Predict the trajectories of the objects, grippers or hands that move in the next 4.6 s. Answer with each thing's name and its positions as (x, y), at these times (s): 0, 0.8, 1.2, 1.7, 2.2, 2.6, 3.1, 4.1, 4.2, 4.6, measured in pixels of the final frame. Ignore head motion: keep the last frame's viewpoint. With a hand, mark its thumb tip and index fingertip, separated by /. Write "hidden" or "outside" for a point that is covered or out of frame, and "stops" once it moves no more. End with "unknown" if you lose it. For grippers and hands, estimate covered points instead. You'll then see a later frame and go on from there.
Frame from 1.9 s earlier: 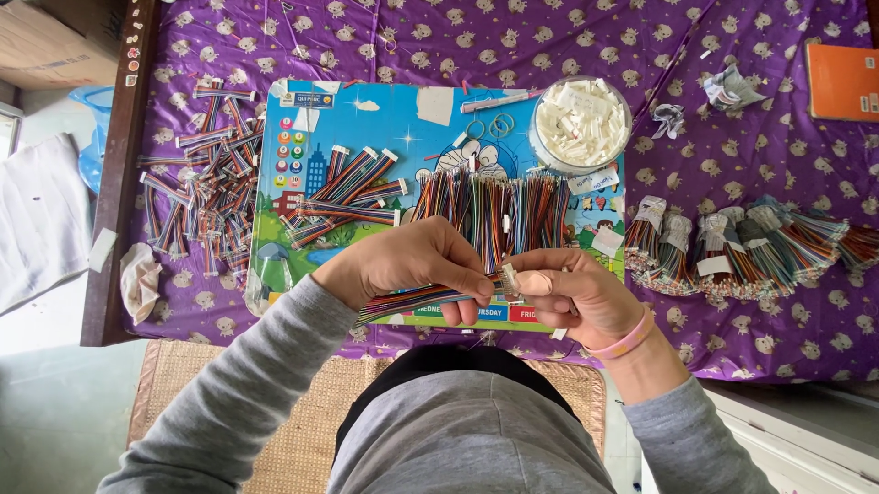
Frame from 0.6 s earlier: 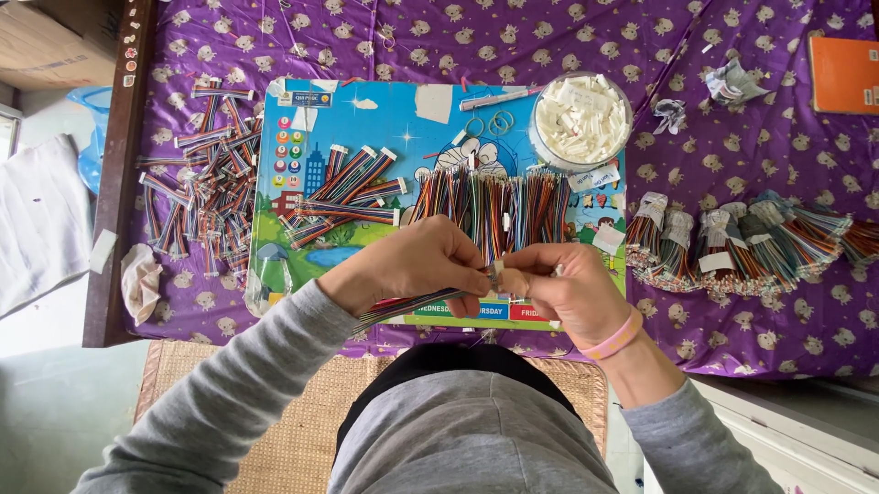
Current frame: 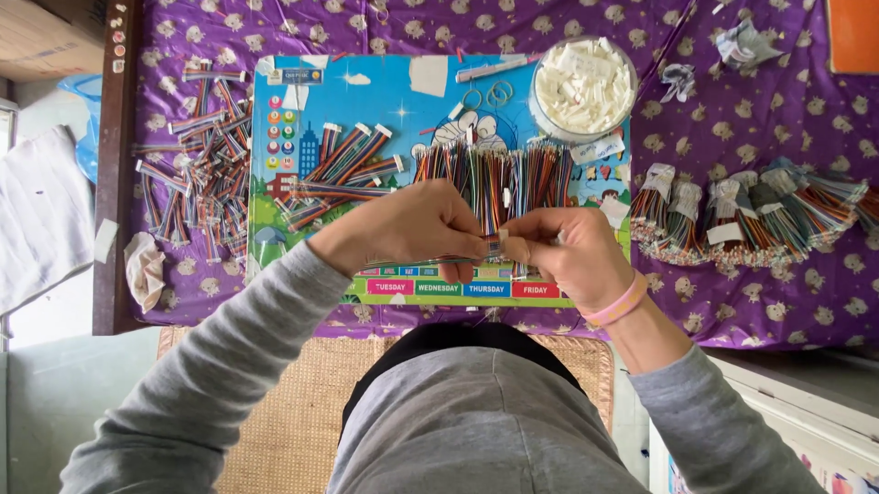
multicolored ribbon cable: (419, 262) (441, 240) (385, 211) (323, 179) stops
multicolored ribbon cable: hidden hidden hidden hidden (490, 189) (463, 163) (477, 184) (477, 262) stops
small white connector housing: (503, 243) (502, 222) (439, 188) (357, 144) stops
left hand: (483, 248)/(492, 265) (493, 226)/(488, 247) (378, 161)/(378, 166) (502, 255)/(478, 242) (485, 212)/(485, 231) (500, 212)/(490, 244) (500, 197)/(505, 216) (512, 218)/(512, 231) (519, 217)/(517, 233) (513, 223)/(512, 239)
right hand: (505, 242)/(504, 237) (509, 229)/(506, 220) (567, 185)/(553, 186) (545, 186)/(527, 196) (498, 238)/(487, 248) (493, 241)/(494, 243) (500, 258)/(502, 262) (525, 180)/(536, 241) (522, 181)/(518, 218) (517, 191)/(497, 202)

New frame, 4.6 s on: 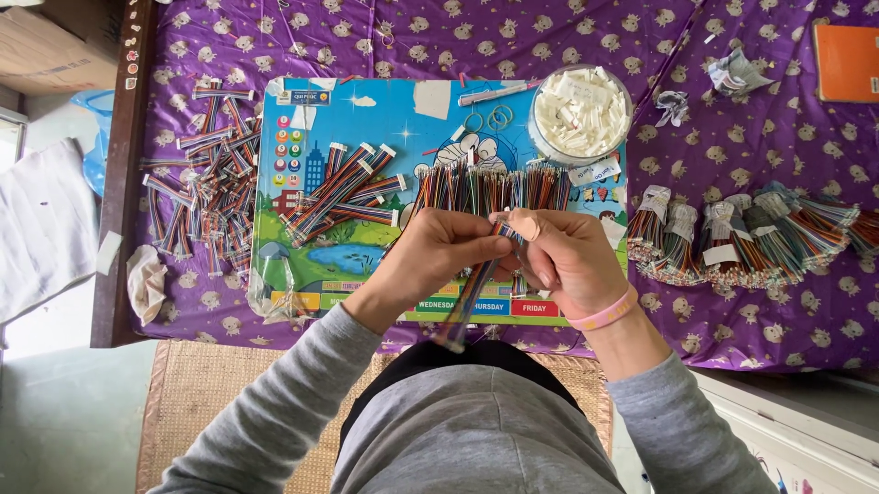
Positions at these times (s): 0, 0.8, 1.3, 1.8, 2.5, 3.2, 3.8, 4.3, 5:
multicolored ribbon cable: (477, 284) (454, 265) (459, 262) (457, 257) (441, 257) (441, 259) (439, 259) (436, 266) (433, 280)
small white connector housing: hidden (519, 248) (528, 236) (525, 229) (520, 239) (520, 244) (517, 242) (515, 243) (512, 253)
left hand: (515, 245)/(514, 259) (503, 227)/(503, 233) (511, 237)/(515, 246) (510, 239)/(511, 246) (504, 250)/(504, 255) (500, 255)/(502, 262) (502, 256)/(500, 261) (499, 258)/(498, 265) (493, 256)/(499, 278)
right hand: (518, 213)/(499, 223) (516, 221)/(506, 211) (517, 230)/(498, 215) (528, 231)/(513, 219) (535, 242)/(516, 221) (534, 245)/(515, 222) (530, 247)/(512, 223) (521, 248)/(513, 234) (516, 256)/(512, 245)

